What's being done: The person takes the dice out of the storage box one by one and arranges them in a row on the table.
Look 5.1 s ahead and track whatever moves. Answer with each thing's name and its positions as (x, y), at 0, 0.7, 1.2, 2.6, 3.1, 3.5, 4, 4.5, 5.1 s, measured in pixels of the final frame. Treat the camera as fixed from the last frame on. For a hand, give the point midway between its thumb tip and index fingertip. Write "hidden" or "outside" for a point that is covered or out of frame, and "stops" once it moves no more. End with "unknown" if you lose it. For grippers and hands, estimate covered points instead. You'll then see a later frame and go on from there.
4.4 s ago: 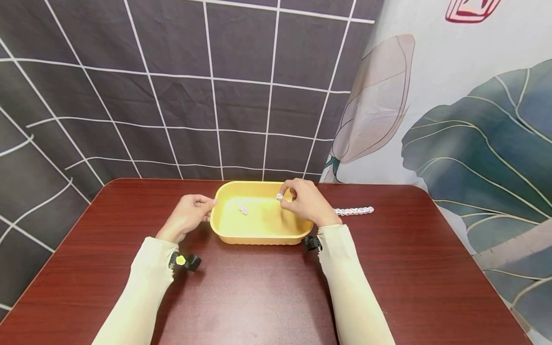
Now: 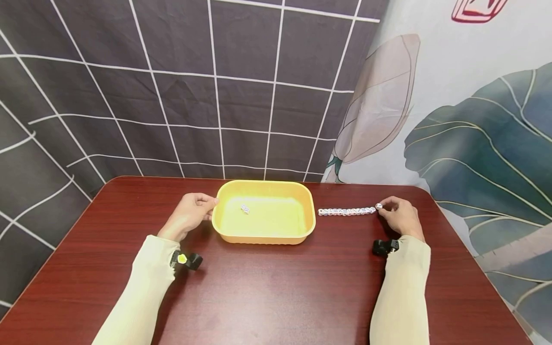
right hand: (385, 209) (382, 212) (380, 201) (327, 182) (306, 184) (289, 188) (271, 195) (261, 202) (253, 210)

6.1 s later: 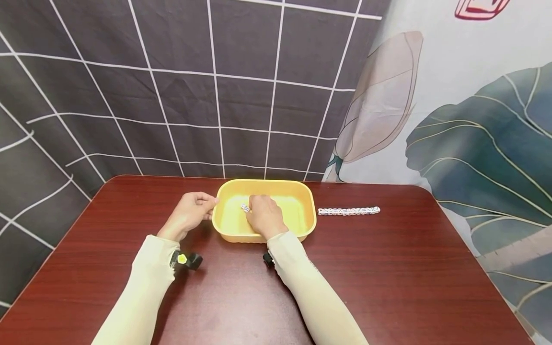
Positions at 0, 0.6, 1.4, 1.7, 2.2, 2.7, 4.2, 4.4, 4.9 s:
small white die: (247, 209) (251, 208) (261, 203) (269, 200) (280, 196) (293, 192) (340, 186) (346, 186) (359, 188)
right hand: (254, 214) (259, 214) (265, 208) (273, 203) (285, 200) (300, 196) (347, 189) (353, 189) (366, 191)

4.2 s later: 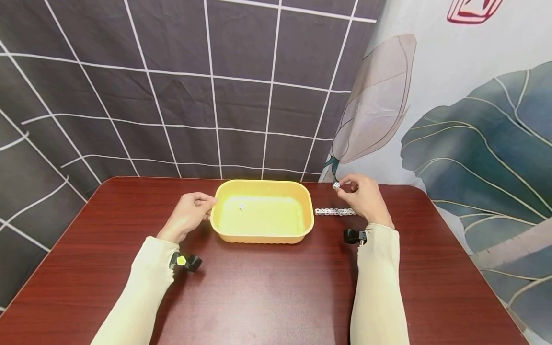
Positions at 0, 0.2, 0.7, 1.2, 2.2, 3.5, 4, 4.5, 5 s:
small white die: (336, 186) (343, 186) (355, 188) (369, 193) (381, 206) (378, 209) (379, 209) (378, 209) hidden
right hand: (343, 189) (349, 189) (362, 191) (376, 195) (388, 210) (386, 212) (384, 212) (383, 211) (375, 201)

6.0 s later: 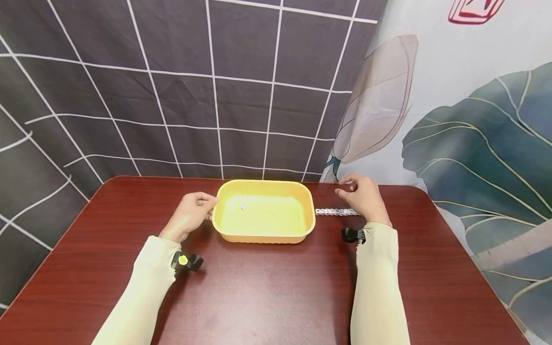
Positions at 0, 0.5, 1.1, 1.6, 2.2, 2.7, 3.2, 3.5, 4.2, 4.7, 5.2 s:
right hand: (343, 188) (327, 185) (309, 183) (296, 185) (274, 192) (256, 198) (250, 204) (250, 206) (247, 212) stops

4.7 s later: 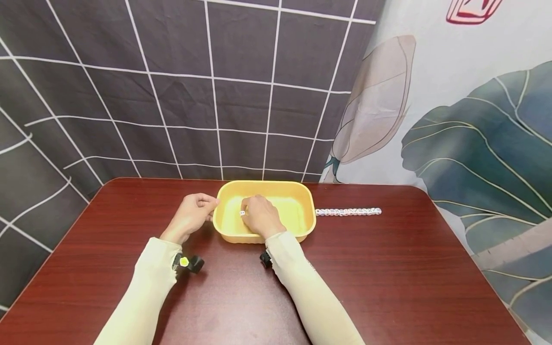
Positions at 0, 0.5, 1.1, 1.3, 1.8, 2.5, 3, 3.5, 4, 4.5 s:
small white die: (242, 213) (244, 210) (251, 206) (253, 204) (263, 198) (278, 194) (289, 191) (302, 188) (319, 185) (331, 185)
right hand: (247, 217) (248, 214) (254, 209) (256, 207) (266, 202) (282, 197) (292, 194) (305, 191) (323, 188) (335, 189)

